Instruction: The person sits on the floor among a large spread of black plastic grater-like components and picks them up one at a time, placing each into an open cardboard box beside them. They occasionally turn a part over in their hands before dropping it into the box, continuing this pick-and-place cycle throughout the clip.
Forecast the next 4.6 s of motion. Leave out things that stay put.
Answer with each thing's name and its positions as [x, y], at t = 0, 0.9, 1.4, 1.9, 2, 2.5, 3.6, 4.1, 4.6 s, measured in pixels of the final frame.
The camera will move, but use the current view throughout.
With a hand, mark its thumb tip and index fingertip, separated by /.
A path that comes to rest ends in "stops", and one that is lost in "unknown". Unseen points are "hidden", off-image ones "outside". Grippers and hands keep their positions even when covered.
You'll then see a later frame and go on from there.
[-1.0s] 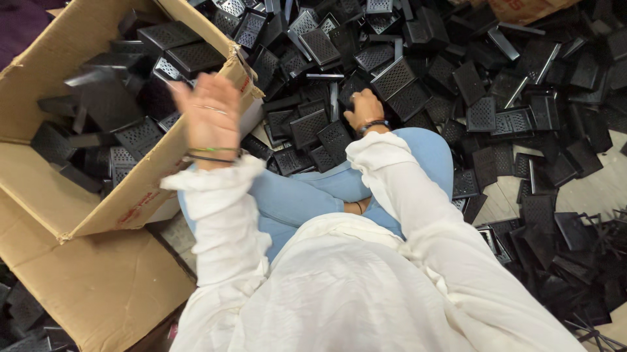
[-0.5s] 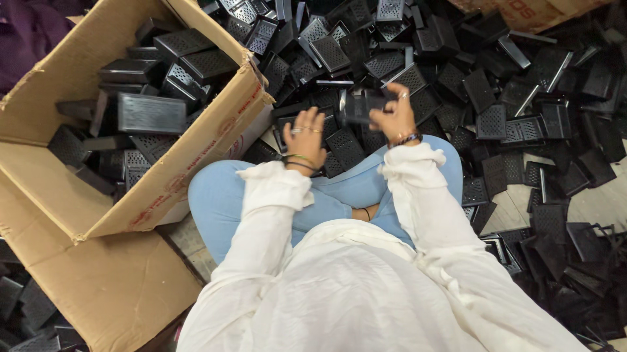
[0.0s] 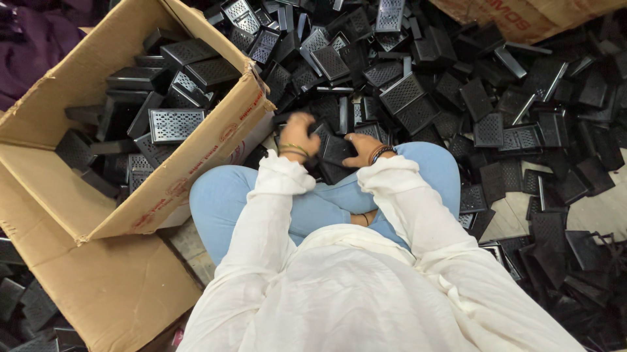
black perforated plastic grater part: [334, 148] [306, 135] [298, 127] [307, 132] [309, 133] [304, 136] [127, 74] [124, 111] [124, 111]
black perforated plastic grater part: hidden hidden hidden hidden hidden hidden [342, 95] [354, 128] [354, 124]
left hand: [311, 134]/[309, 114] [282, 127]/[296, 123] [280, 116]/[298, 108] [268, 119]/[295, 104] [273, 120]/[298, 106] [287, 119]/[296, 106] [282, 120]/[278, 114] [318, 89]/[319, 75] [314, 81]/[312, 71]
right hand: [345, 163]/[346, 138] [329, 141]/[326, 127] [313, 158]/[316, 130] [304, 158]/[313, 132] [304, 159]/[313, 133] [322, 145]/[318, 135] [340, 96]/[343, 88] [356, 140]/[362, 120] [347, 141]/[360, 118]

